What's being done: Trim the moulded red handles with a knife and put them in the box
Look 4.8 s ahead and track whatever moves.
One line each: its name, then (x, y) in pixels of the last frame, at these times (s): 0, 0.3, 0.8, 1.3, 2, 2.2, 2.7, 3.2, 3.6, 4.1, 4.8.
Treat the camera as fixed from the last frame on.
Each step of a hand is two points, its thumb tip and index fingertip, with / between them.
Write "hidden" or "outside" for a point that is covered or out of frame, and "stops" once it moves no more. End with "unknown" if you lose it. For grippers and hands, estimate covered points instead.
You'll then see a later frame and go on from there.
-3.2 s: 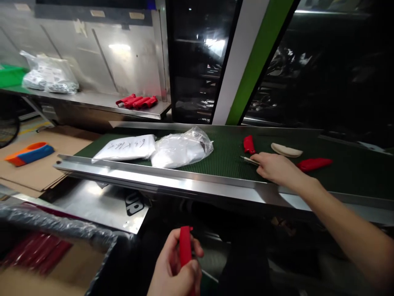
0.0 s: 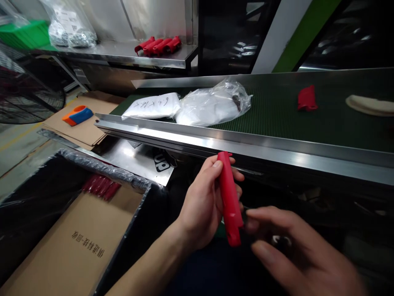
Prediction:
red moulded handle: (229, 198) (236, 198) (247, 226) (267, 226) (263, 211) (265, 211) (249, 215) (259, 223) (267, 223) (273, 228) (272, 252)
white-handled trimming knife: (278, 240) (270, 233) (279, 247) (277, 266) (270, 257) (272, 254) (293, 223) (301, 210) (283, 202) (281, 200) (303, 213)
left hand: (221, 160)/(232, 161) (253, 194)/(240, 177) (233, 165)/(247, 201) (240, 191)/(250, 190) (234, 186)/(239, 187) (233, 186)/(238, 186) (256, 203)/(242, 181) (273, 223)/(248, 189) (271, 235)/(269, 202) (275, 236)/(278, 209) (255, 219)/(277, 221)
right hand: (247, 237)/(244, 219) (244, 234)/(241, 232) (262, 249)/(258, 255) (288, 238)/(271, 236) (279, 220)/(276, 228) (281, 219)/(278, 229) (277, 234)/(274, 205) (297, 227)/(280, 205) (310, 227)/(295, 206) (303, 226)/(289, 202) (303, 234)/(285, 216)

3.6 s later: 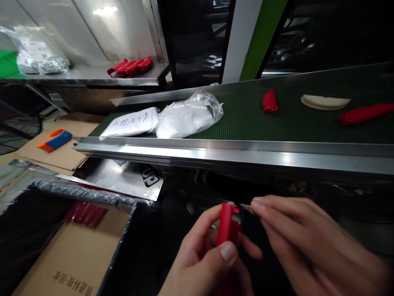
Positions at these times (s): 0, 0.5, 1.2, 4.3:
red moulded handle: (227, 234) (232, 239) (231, 264) (243, 122)
red moulded handle: (270, 101) (270, 101) (270, 101) (280, 179)
white-handled trimming knife: (248, 207) (248, 205) (265, 216) hidden
left hand: (233, 246)/(236, 210) (235, 246)/(246, 215) (220, 231)/(245, 227) (306, 173)/(292, 155)
right hand: (274, 227)/(254, 211) (270, 227)/(251, 207) (270, 235)/(247, 223) unknown

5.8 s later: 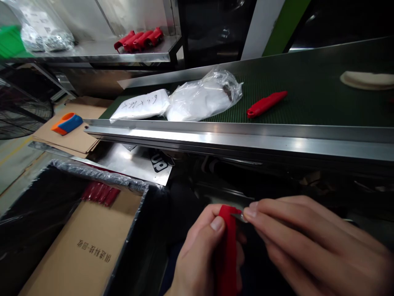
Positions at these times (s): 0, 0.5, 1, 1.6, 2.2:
red moulded handle: (227, 249) (217, 233) (210, 220) (229, 226) (234, 233)
white-handled trimming knife: (241, 216) (248, 221) (254, 226) (247, 204) (262, 207)
left hand: (219, 213)/(240, 225) (209, 185)/(230, 189) (225, 187)/(222, 181) (267, 238)/(244, 220) (263, 256)/(248, 240)

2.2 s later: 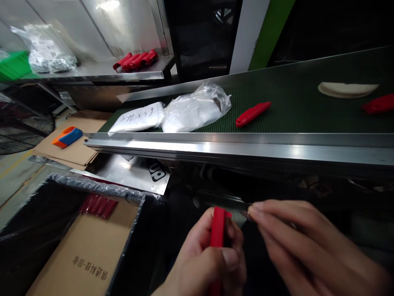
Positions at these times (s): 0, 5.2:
red moulded handle: (217, 240) (157, 194)
white-handled trimming knife: (246, 214) (299, 120)
left hand: (241, 261)/(231, 247) (171, 171)/(167, 173)
right hand: (274, 228)/(253, 213) (186, 126)/(193, 135)

